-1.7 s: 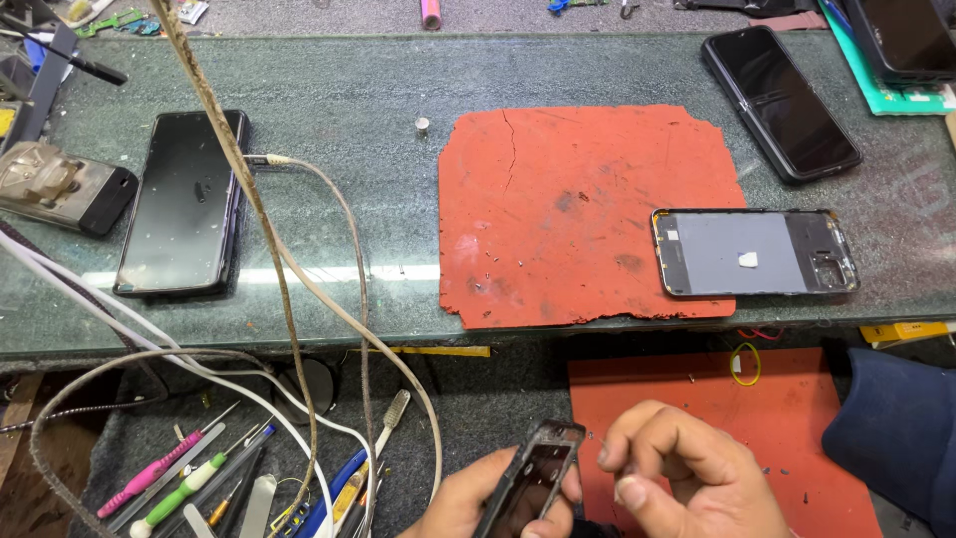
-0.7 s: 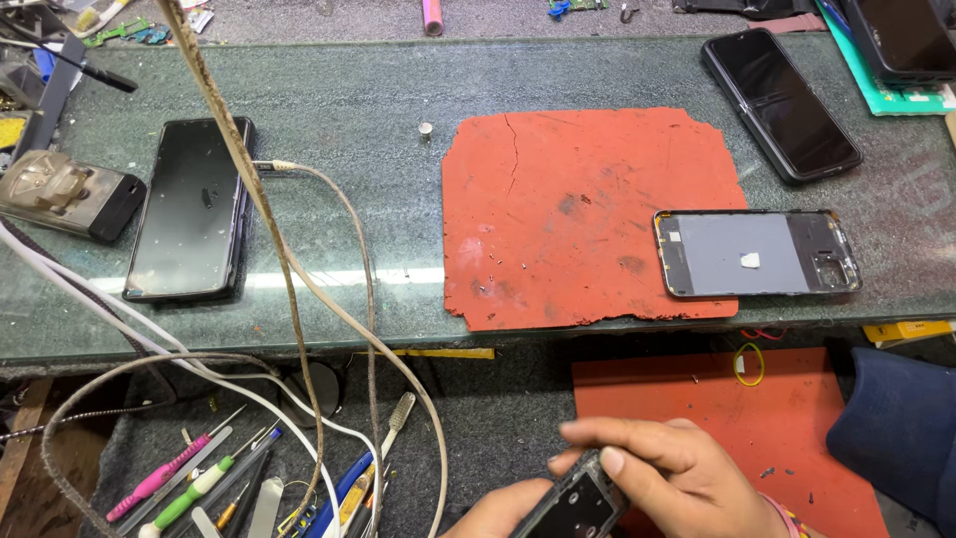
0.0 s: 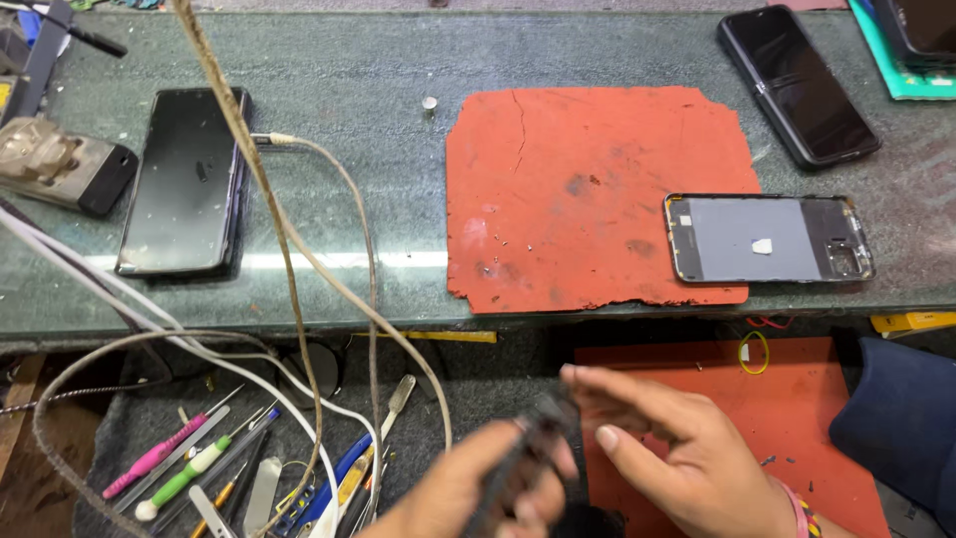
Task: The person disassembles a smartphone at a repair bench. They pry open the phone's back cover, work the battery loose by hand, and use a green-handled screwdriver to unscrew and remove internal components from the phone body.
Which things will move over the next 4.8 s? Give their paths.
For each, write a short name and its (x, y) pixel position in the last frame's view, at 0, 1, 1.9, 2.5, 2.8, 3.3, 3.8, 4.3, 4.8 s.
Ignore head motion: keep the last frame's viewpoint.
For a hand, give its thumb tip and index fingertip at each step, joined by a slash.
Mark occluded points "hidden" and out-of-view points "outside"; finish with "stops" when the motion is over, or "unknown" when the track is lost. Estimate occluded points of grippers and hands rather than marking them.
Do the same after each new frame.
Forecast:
opened smartphone body with battery: (520, 471) (528, 425) (525, 392) (491, 368) (470, 356) (461, 353) (471, 358) (451, 351) (480, 366)
left hand: (523, 425)/(560, 471) (503, 406)/(514, 357) (546, 471)/(557, 411) (520, 433)/(540, 379) (520, 427)/(535, 378) (515, 418)/(523, 352) (524, 433)/(534, 372) (511, 420)/(518, 374) (532, 437)/(533, 363)
right hand: (609, 439)/(581, 389) (607, 537)/(593, 528) (596, 493)/(562, 478) (623, 430)/(600, 402) (639, 415)/(597, 388) (639, 451)/(583, 392) (625, 440)/(593, 421) (619, 456)/(571, 394) (605, 422)/(601, 388)

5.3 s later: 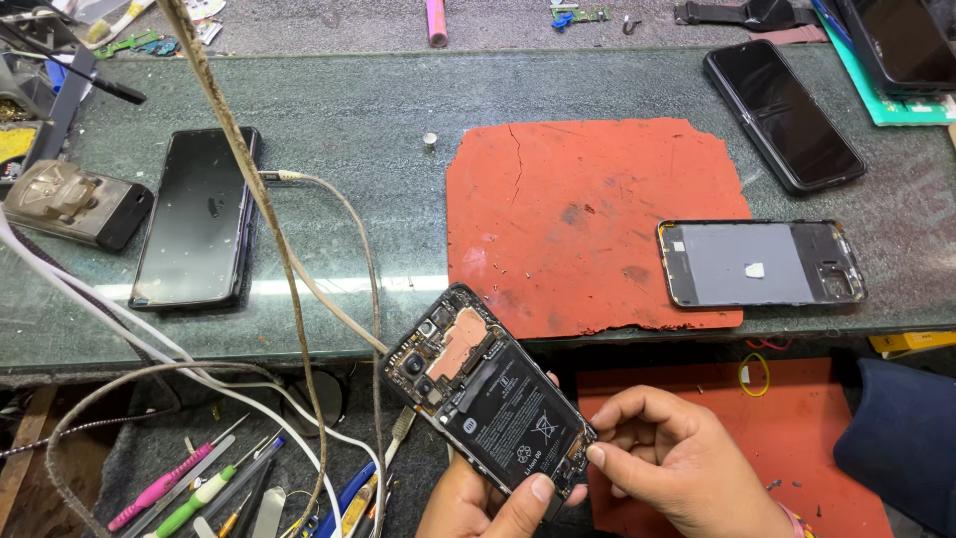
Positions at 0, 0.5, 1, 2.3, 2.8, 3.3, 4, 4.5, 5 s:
opened smartphone body with battery: (490, 400) (491, 397) (493, 400) (497, 404) (498, 415) (478, 393) (542, 458) (534, 463) (532, 463)
left hand: (544, 477)/(531, 395) (539, 469)/(536, 390) (541, 475)/(537, 395) (551, 485)/(542, 402) (556, 494)/(549, 413) (524, 472)/(516, 386) (537, 482)/(556, 443) (457, 429)/(555, 417) (474, 433)/(564, 436)
right hand: (602, 454)/(600, 430) (604, 455)/(599, 433) (610, 447)/(603, 437) (610, 450)/(603, 439) (610, 452)/(606, 442) (630, 463)/(632, 449) (662, 515)/(668, 509) outside outside

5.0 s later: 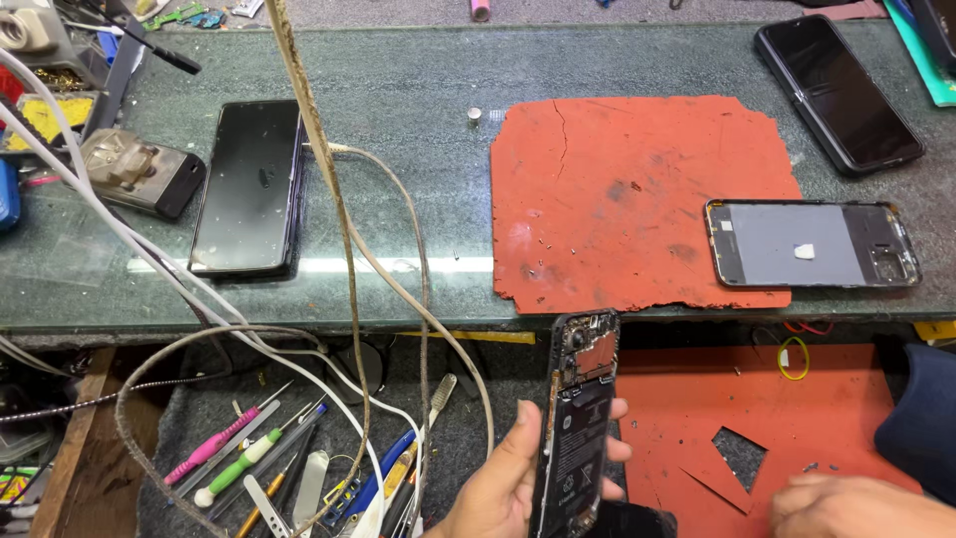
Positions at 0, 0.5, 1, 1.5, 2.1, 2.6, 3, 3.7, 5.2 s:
opened smartphone body with battery: (577, 433) (570, 442) (584, 455) (593, 458) (564, 436) (580, 470) (571, 463) (560, 440) (604, 469)
green-handled screwdriver: hidden (764, 488) (604, 521) (666, 507) (701, 510) (702, 510) (702, 508) (702, 505) (777, 480)
left hand: (521, 402)/(607, 409) (548, 400)/(576, 375) (569, 404)/(584, 382) (581, 420)/(577, 387) (584, 428)/(553, 387) (608, 481)/(540, 438) (594, 458)/(546, 404) (574, 431)/(543, 386) (580, 496)/(627, 392)
right hand: outside (678, 485)/(724, 491) outside (630, 517)/(653, 509) (623, 497)/(638, 483) (627, 500)/(633, 480) (634, 507)/(657, 499) (623, 490)/(644, 475) (705, 455)/(729, 425)

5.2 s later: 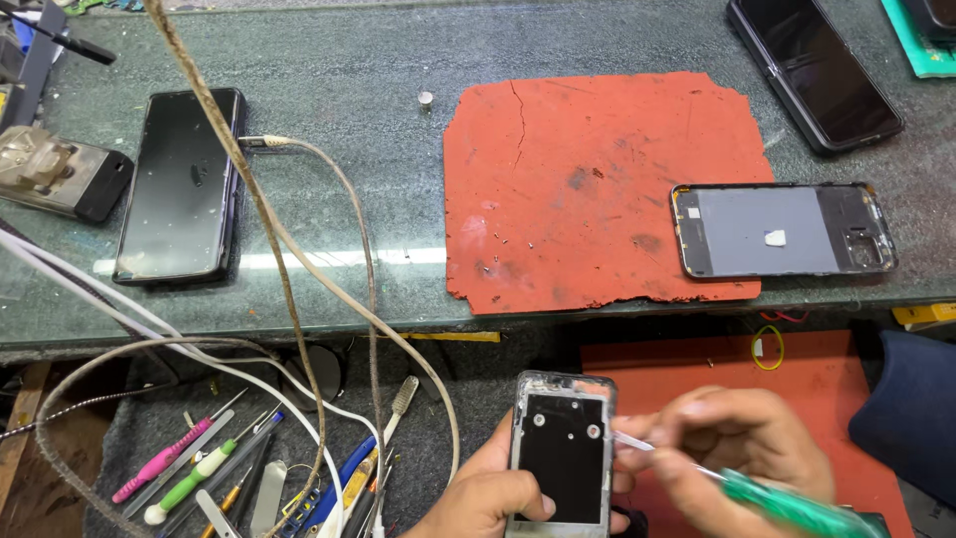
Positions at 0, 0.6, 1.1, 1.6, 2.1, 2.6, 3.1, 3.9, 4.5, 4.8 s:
opened smartphone body with battery: (562, 478) (581, 501) (574, 487) (564, 478) (575, 489) (581, 495) (574, 492) (576, 498) (576, 498) (554, 484)
green-handled screwdriver: (739, 487) (691, 486) (658, 459) (629, 432) (662, 470) (668, 483) (663, 470) (667, 478) (656, 504) (651, 530)
left hand: (533, 510)/(588, 394) (576, 535)/(600, 407) (568, 524)/(598, 415) (559, 506)/(587, 399) (576, 523)/(586, 396) (592, 523)/(598, 407) (573, 535)/(595, 413) outside/(609, 422) outside/(607, 421) (515, 407)/(584, 393)
right hand: (666, 460)/(691, 430) (632, 467)/(661, 471) (606, 442)/(634, 443) (587, 422)/(608, 420) (603, 450)/(632, 453) (619, 478)/(632, 462) (598, 449)/(636, 452) (614, 466)/(637, 463) (604, 491)/(632, 493) (606, 518)/(628, 520)

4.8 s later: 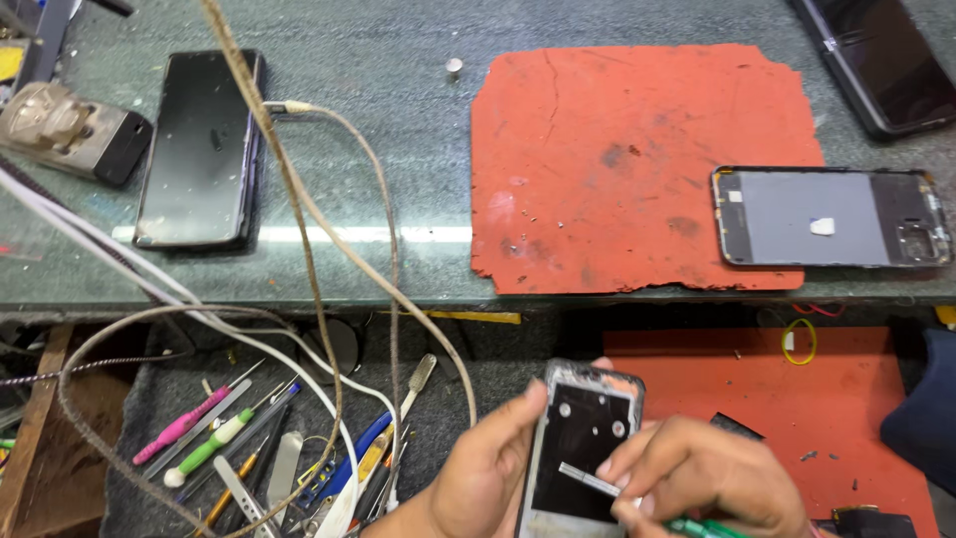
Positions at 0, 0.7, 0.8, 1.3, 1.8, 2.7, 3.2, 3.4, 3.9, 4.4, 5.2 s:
opened smartphone body with battery: (577, 471) (547, 454) (538, 452) (532, 435) (559, 425) (532, 388) (623, 212) (643, 192) (651, 199) stops
green-handled screwdriver: (678, 523) (558, 535) (544, 536) (632, 507) (706, 488) (734, 380) (847, 260) (811, 230) (774, 229) (743, 222) (741, 234)
left hand: (538, 391)/(610, 380) (504, 364)/(573, 366) (504, 366)/(562, 367) (503, 420)/(493, 330) (582, 445)/(563, 355) (549, 385)/(523, 292) (638, 215)/(644, 153) (654, 202)/(653, 134) (649, 213)/(636, 149) (652, 213)/(639, 136) (651, 210)/(637, 130)
right hand: (631, 508)/(653, 511) outside outside (589, 521)/(585, 499) (642, 453)/(644, 472) (699, 381)/(729, 351) (793, 290)/(843, 230) (759, 257)/(826, 200) (734, 254)/(783, 204) (707, 247)/(738, 208) (710, 257)/(753, 216)

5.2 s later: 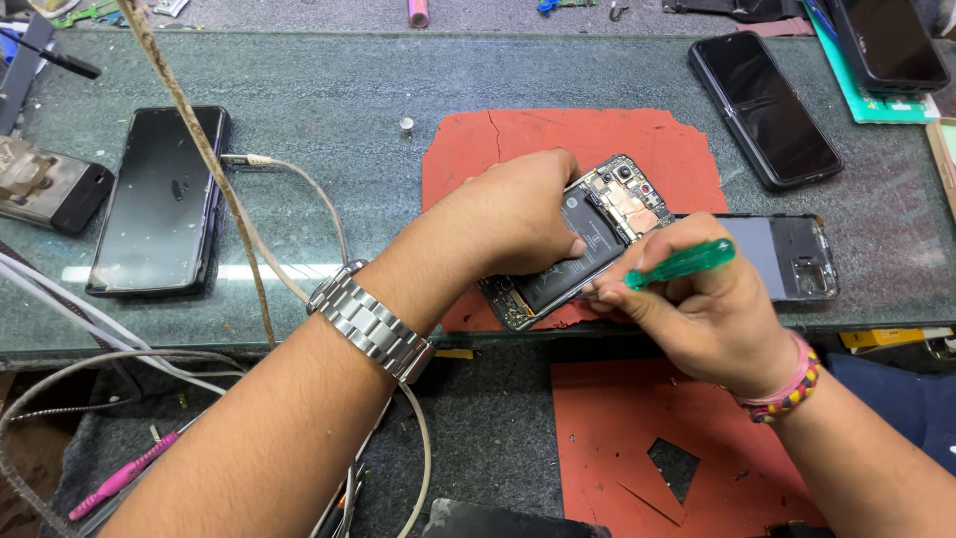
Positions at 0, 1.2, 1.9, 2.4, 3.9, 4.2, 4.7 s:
green-handled screwdriver: (648, 276) (648, 290) (639, 286) (635, 291) (645, 295) (641, 299) (634, 299)
right hand: (626, 296)/(656, 261) (622, 308)/(653, 275) (615, 307)/(639, 275) (605, 311)/(635, 281) (610, 314)/(640, 283) stops

